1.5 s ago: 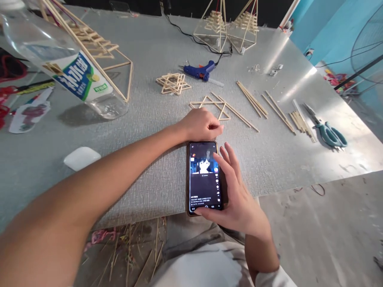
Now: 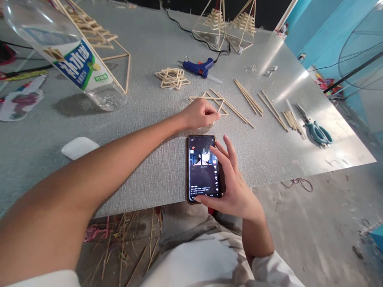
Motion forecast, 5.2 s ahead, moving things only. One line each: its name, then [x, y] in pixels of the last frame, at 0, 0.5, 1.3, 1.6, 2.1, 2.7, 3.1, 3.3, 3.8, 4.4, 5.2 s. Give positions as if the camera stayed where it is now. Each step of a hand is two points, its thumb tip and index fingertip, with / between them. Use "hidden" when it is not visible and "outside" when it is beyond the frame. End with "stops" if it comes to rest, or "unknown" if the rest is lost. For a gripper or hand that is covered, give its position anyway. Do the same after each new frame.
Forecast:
right hand: [194, 199]/[210, 148] [194, 198]/[208, 149] [196, 199]/[204, 152] [195, 203]/[205, 153] [208, 200]/[205, 155] [208, 201]/[205, 154] [207, 200]/[206, 154] [207, 200]/[206, 154] [206, 200]/[205, 154] [203, 200]/[216, 145] [203, 200]/[214, 146]

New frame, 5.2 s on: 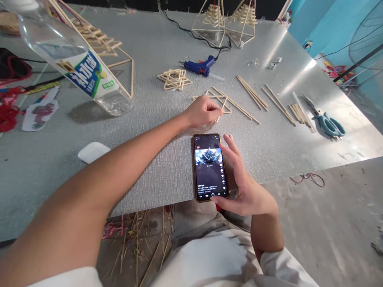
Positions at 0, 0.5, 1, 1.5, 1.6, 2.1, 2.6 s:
right hand: [211, 197]/[220, 144] [211, 197]/[218, 146] [212, 196]/[219, 146] [210, 186]/[217, 144] unknown

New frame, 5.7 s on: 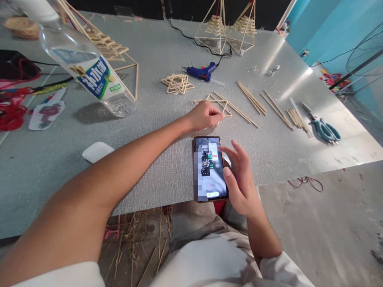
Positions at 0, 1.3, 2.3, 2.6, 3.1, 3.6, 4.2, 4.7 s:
right hand: [224, 171]/[231, 142] [205, 201]/[219, 149] [207, 186]/[220, 146] [207, 186]/[220, 146] [224, 174]/[229, 145] [222, 174]/[223, 146] [230, 171]/[228, 143] [216, 189]/[224, 147]

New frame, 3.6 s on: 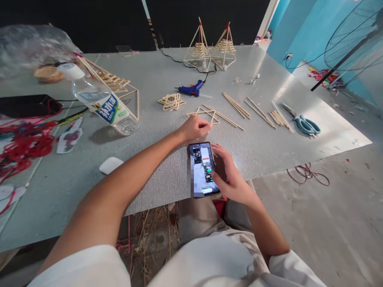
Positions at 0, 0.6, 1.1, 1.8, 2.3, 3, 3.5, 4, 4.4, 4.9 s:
right hand: [214, 173]/[210, 149] [220, 169]/[214, 145] [208, 185]/[210, 148] [215, 171]/[211, 148] [217, 170]/[210, 149] [216, 171]/[206, 148] [212, 172]/[209, 146] [206, 179]/[204, 149] [212, 170]/[203, 161] [204, 175]/[195, 164]

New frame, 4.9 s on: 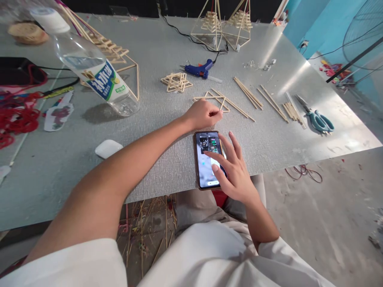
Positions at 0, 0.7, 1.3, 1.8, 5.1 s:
right hand: [211, 167]/[202, 154] [230, 166]/[214, 178] [227, 169]/[212, 181] [236, 169]/[219, 180] [225, 172]/[227, 175]

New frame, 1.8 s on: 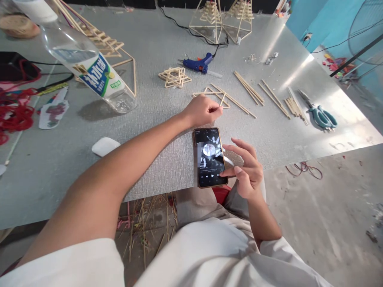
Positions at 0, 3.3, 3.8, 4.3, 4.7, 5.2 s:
right hand: [237, 167]/[219, 178] [226, 170]/[227, 173] [221, 171]/[224, 174] [227, 142]/[214, 155] [221, 154]/[214, 163] [224, 166]/[219, 171]

